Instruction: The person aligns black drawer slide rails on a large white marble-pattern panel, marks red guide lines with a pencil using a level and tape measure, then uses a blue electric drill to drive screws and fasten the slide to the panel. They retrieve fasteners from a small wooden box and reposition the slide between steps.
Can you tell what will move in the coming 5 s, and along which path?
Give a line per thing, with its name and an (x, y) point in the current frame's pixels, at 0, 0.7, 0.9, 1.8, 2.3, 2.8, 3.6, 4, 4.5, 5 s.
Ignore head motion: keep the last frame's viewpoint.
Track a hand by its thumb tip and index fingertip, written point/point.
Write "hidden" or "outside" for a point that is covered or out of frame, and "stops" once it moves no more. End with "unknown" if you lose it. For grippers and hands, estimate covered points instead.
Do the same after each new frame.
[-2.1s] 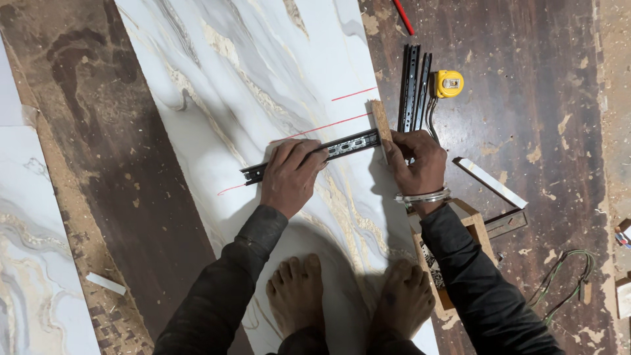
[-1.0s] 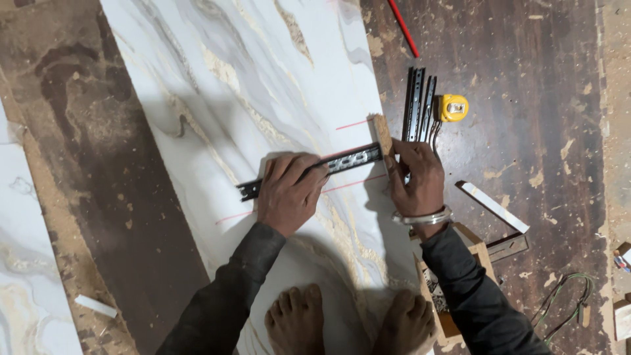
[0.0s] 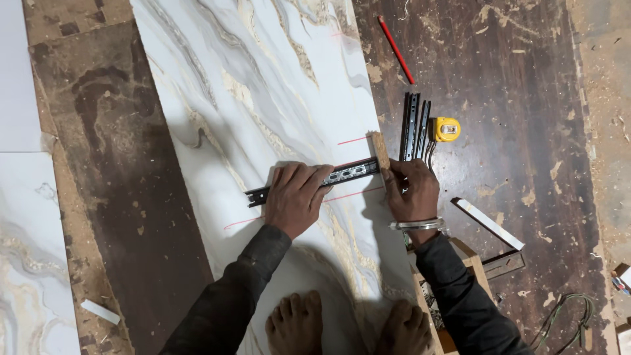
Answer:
right hand: (386, 170)/(391, 163) (387, 170)/(391, 162) (387, 170)/(392, 163) (387, 171)/(391, 162) (386, 172)/(390, 162) (386, 173)/(388, 161) (381, 179)/(386, 166) stops

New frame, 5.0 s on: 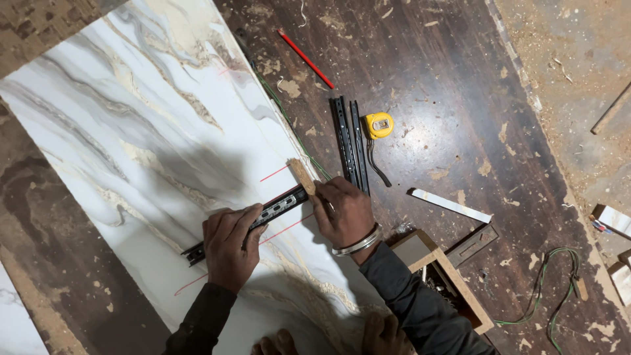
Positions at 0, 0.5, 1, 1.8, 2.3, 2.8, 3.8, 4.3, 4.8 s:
black drawer slide rail: (246, 224) (247, 219) (251, 218) (260, 215) (259, 213) (254, 217) stops
left hand: (263, 225)/(259, 205) (265, 221)/(260, 201) (264, 219)/(263, 203) (279, 229)/(275, 213) (284, 220)/(281, 216) (270, 220)/(275, 215) (268, 220)/(274, 213) (270, 218)/(271, 211) (272, 217)/(273, 211)
right hand: (316, 198)/(317, 189) (320, 191)/(321, 178) (324, 187)/(327, 177) stops

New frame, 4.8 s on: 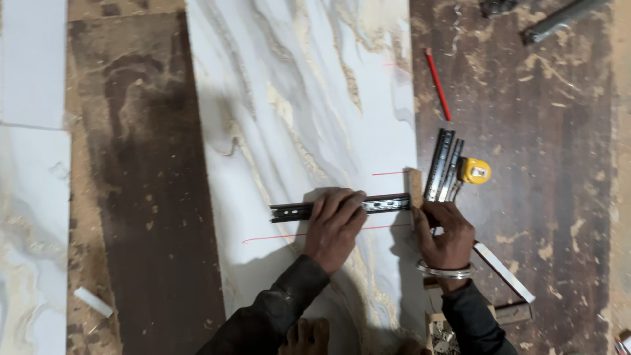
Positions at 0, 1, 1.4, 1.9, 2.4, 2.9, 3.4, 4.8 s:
small wooden block: (415, 193) (411, 192) (410, 192) (451, 207) (485, 218) stops
left hand: (357, 217)/(361, 212) (357, 215)/(358, 215) (358, 214)/(359, 211) (357, 213)/(358, 210) (361, 212)/(362, 197) (358, 210)/(362, 199) (361, 213)/(361, 205) (360, 210)/(356, 204)
right hand: (418, 210)/(423, 204) (415, 210)/(420, 201) (415, 210)/(420, 199) (449, 218)/(458, 210) (399, 199)/(419, 187) (413, 196)/(418, 196) (417, 197)/(420, 198) (446, 207)/(450, 202)

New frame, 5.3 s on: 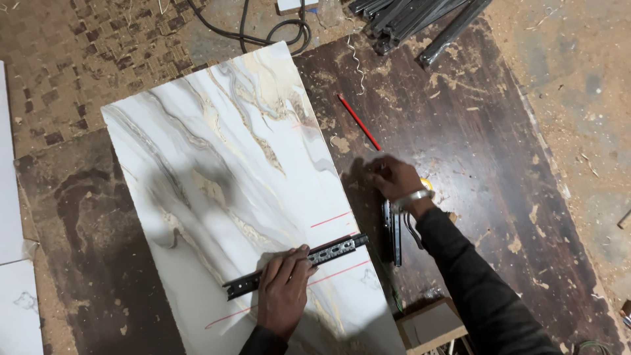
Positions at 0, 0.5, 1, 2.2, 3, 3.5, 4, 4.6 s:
black drawer slide rail: (295, 265) (297, 270) (296, 272) (282, 261) (274, 257) (286, 255) (294, 267) hidden
left hand: (313, 268)/(308, 265) (312, 271)/(308, 262) (312, 271)/(307, 267) (305, 265)/(301, 264) (299, 262)/(293, 261) (307, 261)/(303, 259) (331, 276)/(324, 268) (498, 345)/(497, 332)
right hand: (369, 175)/(372, 165) (319, 128)/(321, 118) (312, 130)/(311, 131) outside outside outside outside outside

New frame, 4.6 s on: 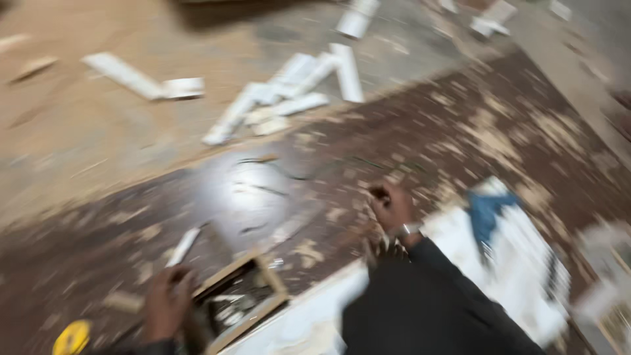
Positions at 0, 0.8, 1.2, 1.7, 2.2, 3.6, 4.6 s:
small wooden block: (123, 302) (123, 302) (123, 302) (123, 302) (123, 302) hidden outside
blue electric drill: (485, 215) (410, 172) (177, 265) outside outside (145, 260) (145, 260)
left hand: (192, 275)/(189, 271) (275, 250)/(276, 242) (215, 262)/(211, 248) outside outside outside outside
right hand: (368, 199)/(369, 189) (391, 207)/(412, 188) (245, 273)/(220, 234) outside/(49, 348) (137, 324)/(120, 312) (117, 285)/(130, 266) outside

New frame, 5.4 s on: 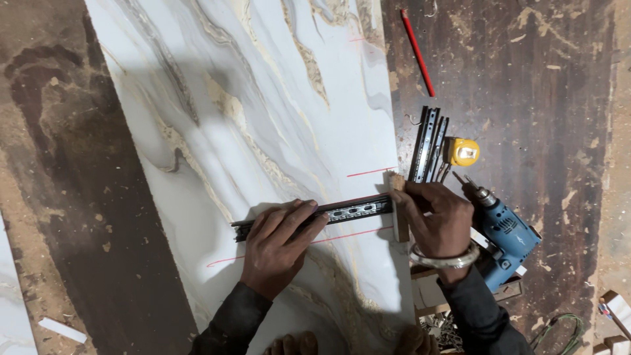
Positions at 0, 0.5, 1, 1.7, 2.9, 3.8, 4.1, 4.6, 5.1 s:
small wooden block: (398, 207) (398, 204) (397, 200) (396, 195) (398, 188) (399, 193) (399, 195) (395, 195) (391, 194)
left hand: (305, 230)/(322, 214) (310, 225)/(324, 206) (316, 223)/(325, 207) (314, 222)/(327, 208) (322, 220)/(325, 214) (333, 226)/(335, 212) (331, 227)/(334, 210) (325, 220)/(333, 211) (323, 219)/(336, 201)
right hand: (400, 193)/(409, 183) (400, 204)/(409, 202) (399, 201)/(405, 200) (399, 196)/(406, 201) (400, 189)/(408, 198) (401, 197)/(409, 200) (400, 198)/(408, 202) (399, 200)/(404, 203) (395, 201)/(401, 201)

